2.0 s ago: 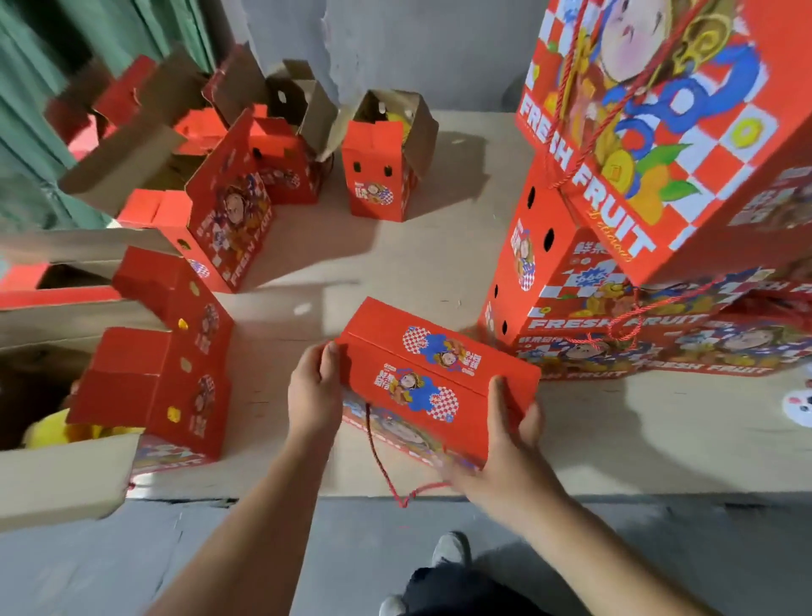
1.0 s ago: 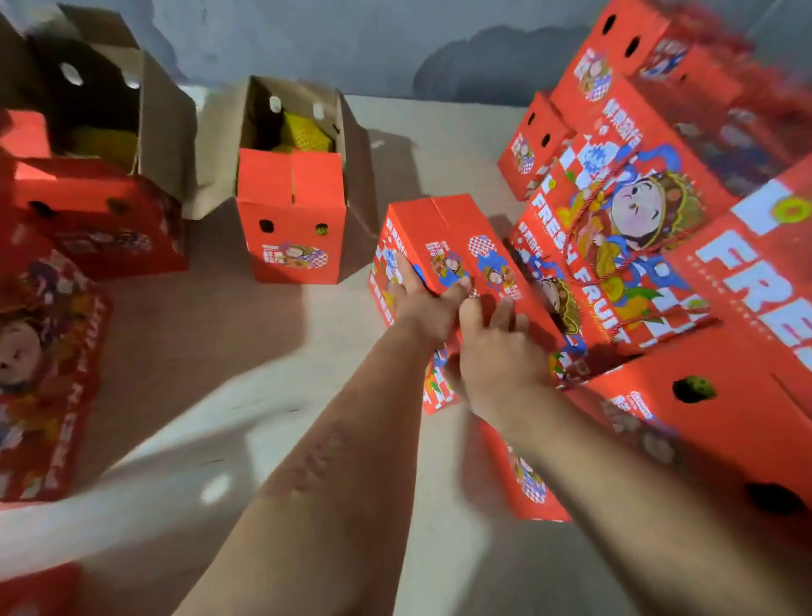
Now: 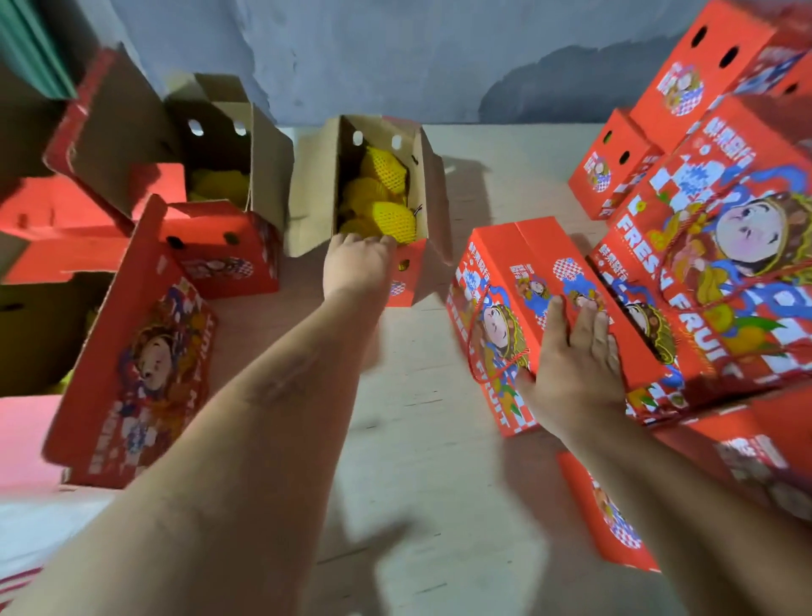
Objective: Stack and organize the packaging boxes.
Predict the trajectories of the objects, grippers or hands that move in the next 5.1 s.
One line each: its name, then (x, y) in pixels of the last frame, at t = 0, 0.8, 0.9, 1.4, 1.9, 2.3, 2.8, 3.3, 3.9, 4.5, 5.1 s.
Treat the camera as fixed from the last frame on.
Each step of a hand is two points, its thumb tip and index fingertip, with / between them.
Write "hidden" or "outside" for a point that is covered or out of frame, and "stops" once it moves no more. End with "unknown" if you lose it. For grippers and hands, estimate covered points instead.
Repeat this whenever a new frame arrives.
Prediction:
red fruit gift box: (546, 318) (552, 348) (552, 348) (552, 348) (552, 348) (552, 348) hidden hidden hidden hidden hidden
red gift box of netted fruit: (377, 213) (401, 472) (425, 531) outside outside outside outside outside outside outside outside
left hand: (373, 268)/(382, 254) outside outside outside outside outside outside outside outside outside outside
right hand: (515, 369)/(566, 297) outside outside outside outside outside outside outside outside outside outside

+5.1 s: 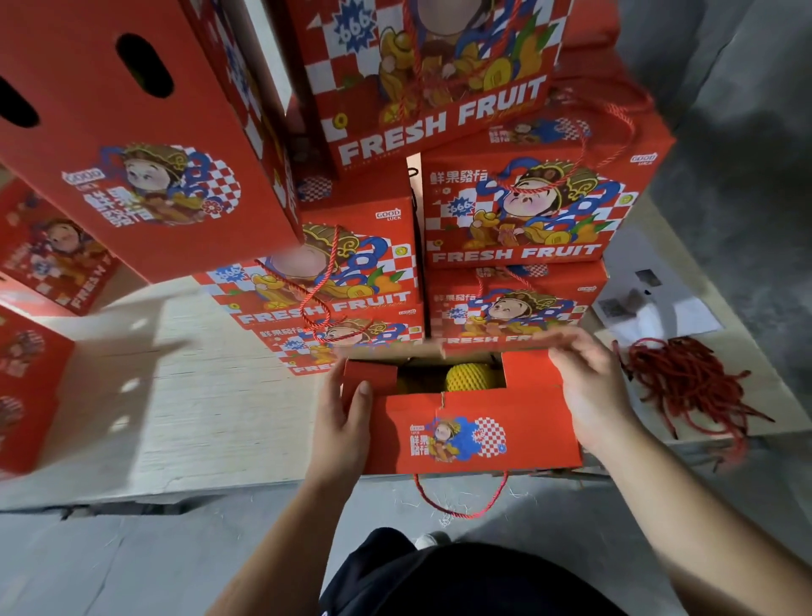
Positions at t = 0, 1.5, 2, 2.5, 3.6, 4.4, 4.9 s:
red gift box of netted fruit: (463, 413) (441, 394) (452, 389) (456, 388) (457, 390) (448, 386) (445, 386)
left hand: (364, 382)/(350, 357) (416, 369)/(415, 319) (426, 369)/(415, 320) (424, 370)/(408, 321) (422, 361)/(415, 327) (427, 440)/(414, 360) (428, 411)/(411, 367)
right hand: (542, 354)/(532, 335) (493, 376)/(514, 328) (422, 433)/(462, 380) (434, 459)/(456, 383) (441, 451)/(475, 392) (453, 453)/(477, 367) (450, 446)/(474, 377)

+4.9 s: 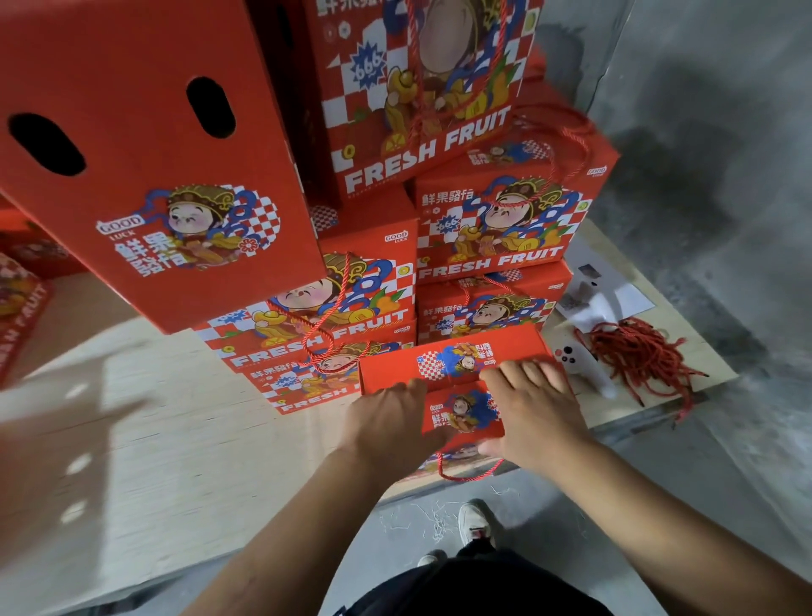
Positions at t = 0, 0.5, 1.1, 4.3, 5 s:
red gift box of netted fruit: (459, 394) (464, 399) (454, 398) (488, 424) (487, 425)
red fruit gift box: (159, 165) (159, 165) (159, 165) (198, 102) (193, 127)
left hand: (451, 420)/(423, 382) (472, 466)/(421, 396) (392, 377)/(356, 363) (228, 208)/(116, 162) (454, 366)/(456, 355)
right hand: (474, 451)/(483, 381) (468, 463)/(491, 368) (504, 366)/(532, 324) (475, 306)/(469, 322) (467, 291)/(472, 317)

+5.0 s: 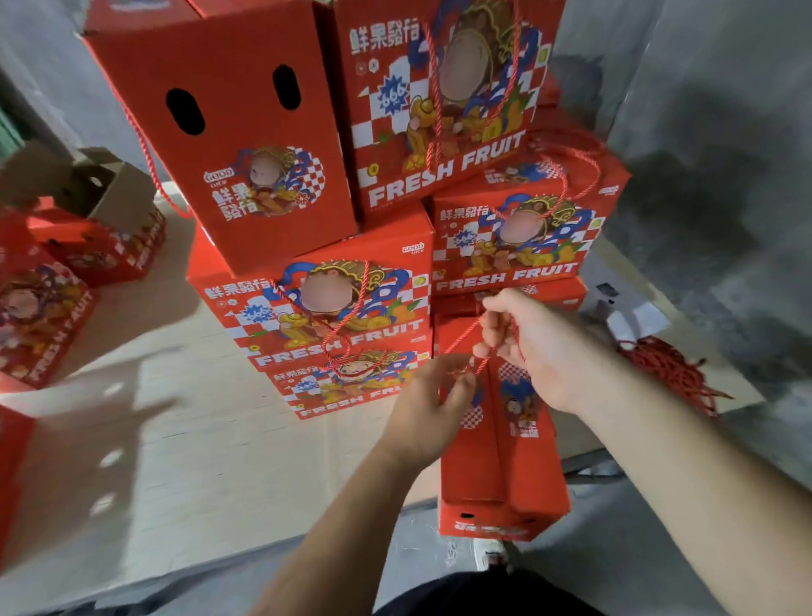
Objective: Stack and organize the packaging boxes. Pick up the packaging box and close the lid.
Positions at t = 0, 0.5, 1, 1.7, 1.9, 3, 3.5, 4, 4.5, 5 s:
red gift box of netted fruit: (497, 425) (508, 411) (539, 408) (795, 355) (786, 303) (578, 165) (585, 185) stops
left hand: (468, 371)/(470, 361) (505, 421)/(454, 369) (534, 405)/(511, 372) outside/(775, 317) outside/(758, 260) (605, 202)/(588, 181) (658, 187)/(650, 174) (687, 265)/(664, 237) (524, 533)/(466, 494) outside
right hand: (481, 298)/(484, 322) (523, 334)/(524, 332) (562, 409)/(566, 385) outside outside (610, 163)/(598, 151) (673, 175)/(646, 177) (696, 242)/(640, 249) (551, 515)/(454, 446) (7, 585)/outside

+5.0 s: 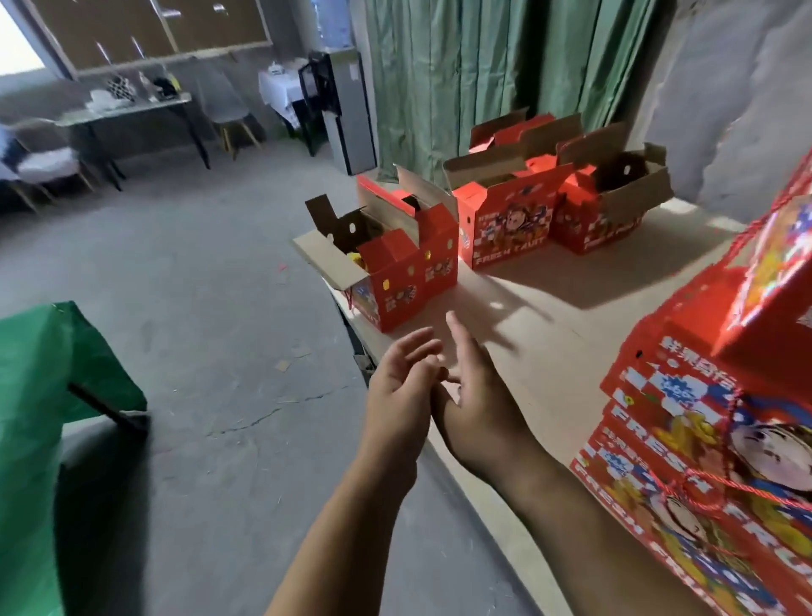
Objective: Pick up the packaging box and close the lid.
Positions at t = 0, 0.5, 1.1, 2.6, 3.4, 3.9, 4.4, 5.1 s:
red gift box of netted fruit: (370, 269) (370, 269) (358, 270) (502, 524) outside outside outside outside
left hand: (433, 360)/(436, 330) (348, 234)/(356, 225) (328, 223)/(324, 204) (462, 421)/(480, 407) outside outside outside outside
right hand: (426, 375)/(450, 306) (365, 268)/(380, 227) (363, 258)/(394, 241) (521, 582)/(644, 588) outside outside outside outside

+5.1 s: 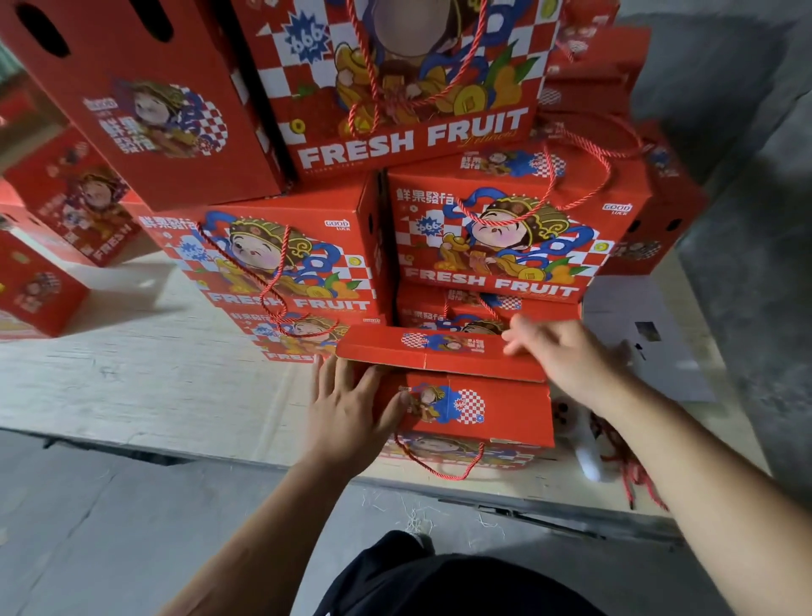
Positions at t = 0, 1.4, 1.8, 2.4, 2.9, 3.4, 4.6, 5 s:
left hand: (404, 388)/(388, 359) (430, 368)/(409, 316) (436, 348)/(412, 320) (437, 360)/(418, 321) (436, 371)/(422, 319) (435, 368)/(427, 317) (423, 362)/(438, 319) (430, 361)/(435, 321)
right hand: (515, 316)/(504, 340) (475, 375)/(476, 325) (423, 445)/(451, 362) (432, 443)/(444, 386) (454, 384)/(486, 320) (455, 378)/(465, 322) (408, 434)/(441, 367) (402, 443)/(440, 377)

